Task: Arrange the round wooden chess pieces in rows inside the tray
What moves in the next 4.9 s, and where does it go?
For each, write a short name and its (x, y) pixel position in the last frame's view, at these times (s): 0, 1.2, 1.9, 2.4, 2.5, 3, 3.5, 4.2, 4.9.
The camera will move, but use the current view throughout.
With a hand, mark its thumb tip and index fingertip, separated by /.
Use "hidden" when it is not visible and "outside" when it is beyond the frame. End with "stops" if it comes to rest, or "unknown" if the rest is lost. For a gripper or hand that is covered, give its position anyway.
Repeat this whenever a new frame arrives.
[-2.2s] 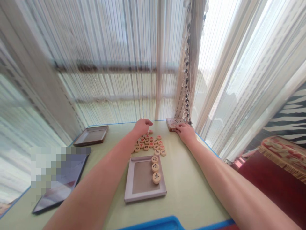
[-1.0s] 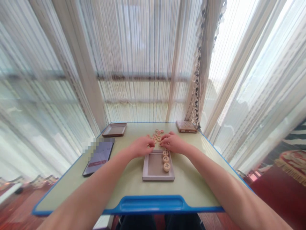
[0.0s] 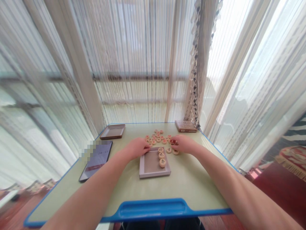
shallow pale cardboard tray: (154, 162) (151, 161) (152, 160) stops
round wooden chess piece: (174, 142) hidden hidden (158, 161) (158, 162) (159, 162) (160, 160) (164, 163) (164, 163)
left hand: (149, 149)/(146, 154) (151, 145)/(149, 147) (150, 144)/(150, 147) (149, 143)/(149, 146) (149, 143)/(149, 146) (149, 143)/(150, 145) (149, 143)/(151, 145) (149, 143)/(150, 146) (152, 145)/(155, 147)
right hand: (173, 146)/(172, 144) (153, 160)/(152, 158) (157, 163)/(156, 165) (165, 157)/(158, 162) (164, 160)/(157, 164) (165, 159)/(159, 164) (164, 157)/(162, 163) (174, 143)/(171, 141) (177, 152)/(175, 149)

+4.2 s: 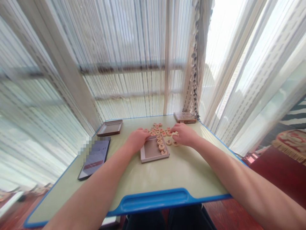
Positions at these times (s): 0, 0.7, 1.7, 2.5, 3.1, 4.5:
round wooden chess piece: (175, 143) (176, 142) (176, 137) (172, 140) stops
left hand: (148, 137)/(150, 139) (151, 139)/(155, 140) (150, 137)/(152, 139) (150, 137)/(152, 139) (150, 137)/(151, 138) (152, 142)/(154, 138)
right hand: (174, 135)/(170, 133) (177, 144)/(175, 141) (175, 140)/(173, 138) (170, 144)/(169, 142) stops

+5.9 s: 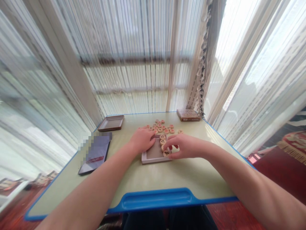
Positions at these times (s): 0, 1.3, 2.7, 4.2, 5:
round wooden chess piece: hidden hidden hidden (163, 133) (154, 137)
left hand: (155, 139)/(154, 139) (161, 148)/(162, 135) (159, 137)/(160, 135) (162, 133)/(162, 133) (156, 139)/(154, 139)
right hand: (171, 156)/(165, 152) (169, 144)/(167, 145) (170, 133)/(169, 136) (165, 136)/(169, 132) (172, 128)/(173, 128)

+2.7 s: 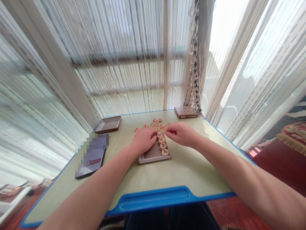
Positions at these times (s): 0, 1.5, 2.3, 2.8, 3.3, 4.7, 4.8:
round wooden chess piece: hidden (160, 133) (152, 137) (154, 139) stops
left hand: (156, 136)/(158, 135) (159, 133)/(160, 132) (154, 139)/(151, 138) (153, 140)/(152, 143) stops
right hand: (167, 132)/(167, 135) (162, 135)/(166, 131) (168, 127)/(170, 126) (177, 139)/(174, 138) (183, 128)/(180, 127) (177, 130)/(176, 130) (176, 129)/(177, 130)

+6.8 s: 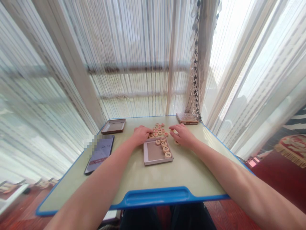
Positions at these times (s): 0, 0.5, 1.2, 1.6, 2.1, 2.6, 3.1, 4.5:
round wooden chess piece: hidden hidden (151, 128) (155, 130) (161, 134) stops
left hand: (148, 131)/(154, 131) (152, 132)/(153, 132) (154, 130)/(155, 126) (157, 132)/(157, 128) (159, 136)/(161, 131) (160, 136)/(163, 130) (161, 137)/(163, 131) (163, 137)/(163, 131)
right hand: (171, 131)/(169, 129) (169, 133)/(168, 131) (171, 131)/(168, 126) (163, 136)/(161, 130) (162, 137)/(161, 132) (163, 135)/(162, 131) (163, 135)/(163, 133) (164, 135)/(160, 131)

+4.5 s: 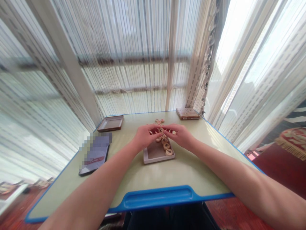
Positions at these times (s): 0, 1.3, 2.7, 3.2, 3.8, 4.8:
round wooden chess piece: (161, 130) (158, 136) stops
left hand: (163, 135)/(163, 128) (159, 141)/(157, 140) (155, 138)/(158, 135) (159, 139)/(157, 139) (154, 130)/(154, 125) (151, 131)/(151, 130)

